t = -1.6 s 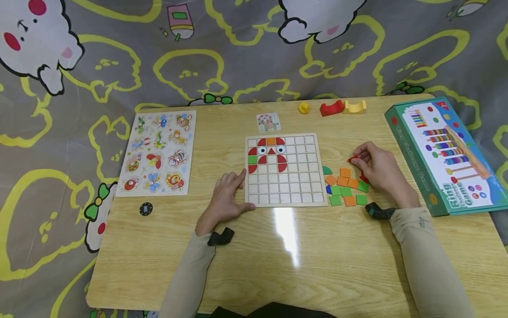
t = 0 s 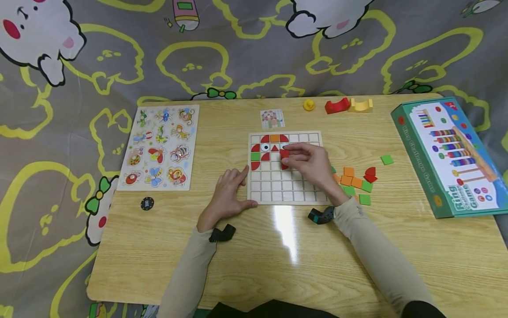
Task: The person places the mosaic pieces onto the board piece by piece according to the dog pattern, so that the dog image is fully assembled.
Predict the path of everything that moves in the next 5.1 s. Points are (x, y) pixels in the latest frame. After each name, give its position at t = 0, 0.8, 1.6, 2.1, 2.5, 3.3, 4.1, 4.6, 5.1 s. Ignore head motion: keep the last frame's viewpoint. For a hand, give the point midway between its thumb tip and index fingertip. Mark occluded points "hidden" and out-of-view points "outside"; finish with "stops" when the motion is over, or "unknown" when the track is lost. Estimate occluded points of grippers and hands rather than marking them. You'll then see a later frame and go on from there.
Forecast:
red quarter-circle tile: (285, 161) (267, 164) stops
orange square tile: (348, 171) (348, 171) (348, 171) (348, 171) (348, 171) (342, 161) (284, 161) (276, 164) (275, 166)
right hand: (292, 154) (275, 165) (275, 165) (320, 161) (358, 169) (349, 159) (295, 161) (285, 165) (285, 167)

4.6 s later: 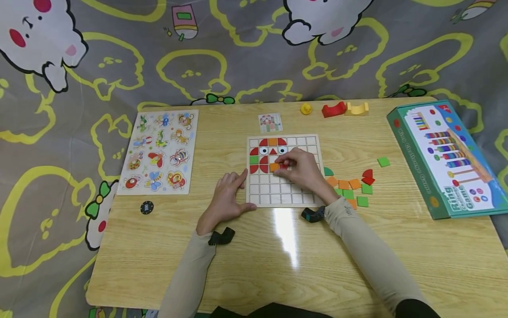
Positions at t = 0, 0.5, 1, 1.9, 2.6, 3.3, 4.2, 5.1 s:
green square tile: (339, 192) (339, 192) (339, 192) (339, 192) (341, 187) (345, 185) (334, 172) (277, 178)
right hand: (283, 167) (283, 169) (286, 167) (348, 181) (348, 186) (350, 186) (341, 174) (287, 178)

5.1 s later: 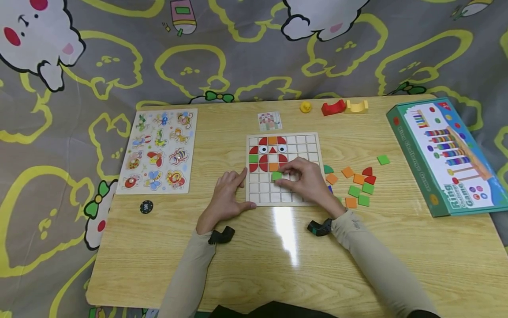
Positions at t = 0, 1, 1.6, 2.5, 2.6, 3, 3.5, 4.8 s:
green square tile: (354, 191) (354, 191) (353, 191) (352, 191) (351, 192) (346, 183) (309, 176) (275, 186)
right hand: (286, 177) (284, 178) (334, 168) (362, 192) (361, 193) (355, 181) (317, 177) (286, 188)

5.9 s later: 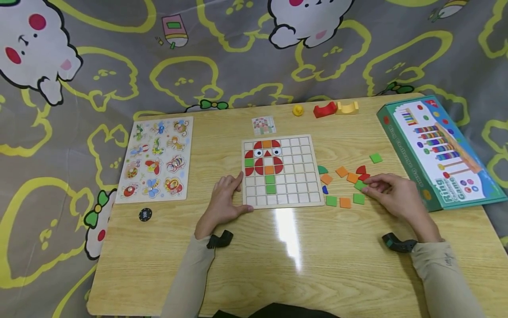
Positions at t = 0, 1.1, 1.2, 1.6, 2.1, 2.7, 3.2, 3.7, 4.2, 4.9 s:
green square tile: (360, 185) (330, 179) (319, 182) (283, 192) (271, 197) stops
right hand: (371, 186) (337, 180) (327, 182) (293, 193) (280, 199) (280, 200) (280, 200) (326, 177) (333, 176) (336, 181)

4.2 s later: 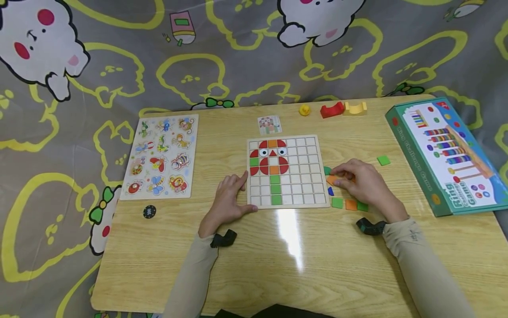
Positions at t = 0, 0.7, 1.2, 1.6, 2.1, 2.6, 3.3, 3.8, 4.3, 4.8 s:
orange square tile: (332, 179) (336, 183) (336, 174) (309, 172) (288, 179) stops
orange square tile: (348, 173) (348, 173) (348, 173) (348, 173) (348, 173) (348, 173) (349, 173) (349, 173) (340, 172) (327, 165)
right hand: (339, 177) (343, 182) (341, 171) (316, 171) (296, 179) (294, 178) (335, 171) (359, 175) (350, 174) (335, 165)

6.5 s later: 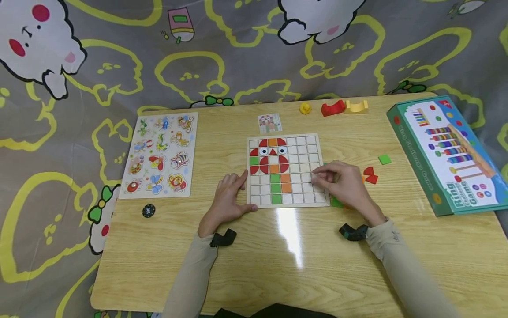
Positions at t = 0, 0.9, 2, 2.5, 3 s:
orange square tile: hidden (358, 178) (301, 181) (295, 185) (298, 177)
right hand: (320, 177) (363, 177) (311, 182) (304, 186) (307, 178)

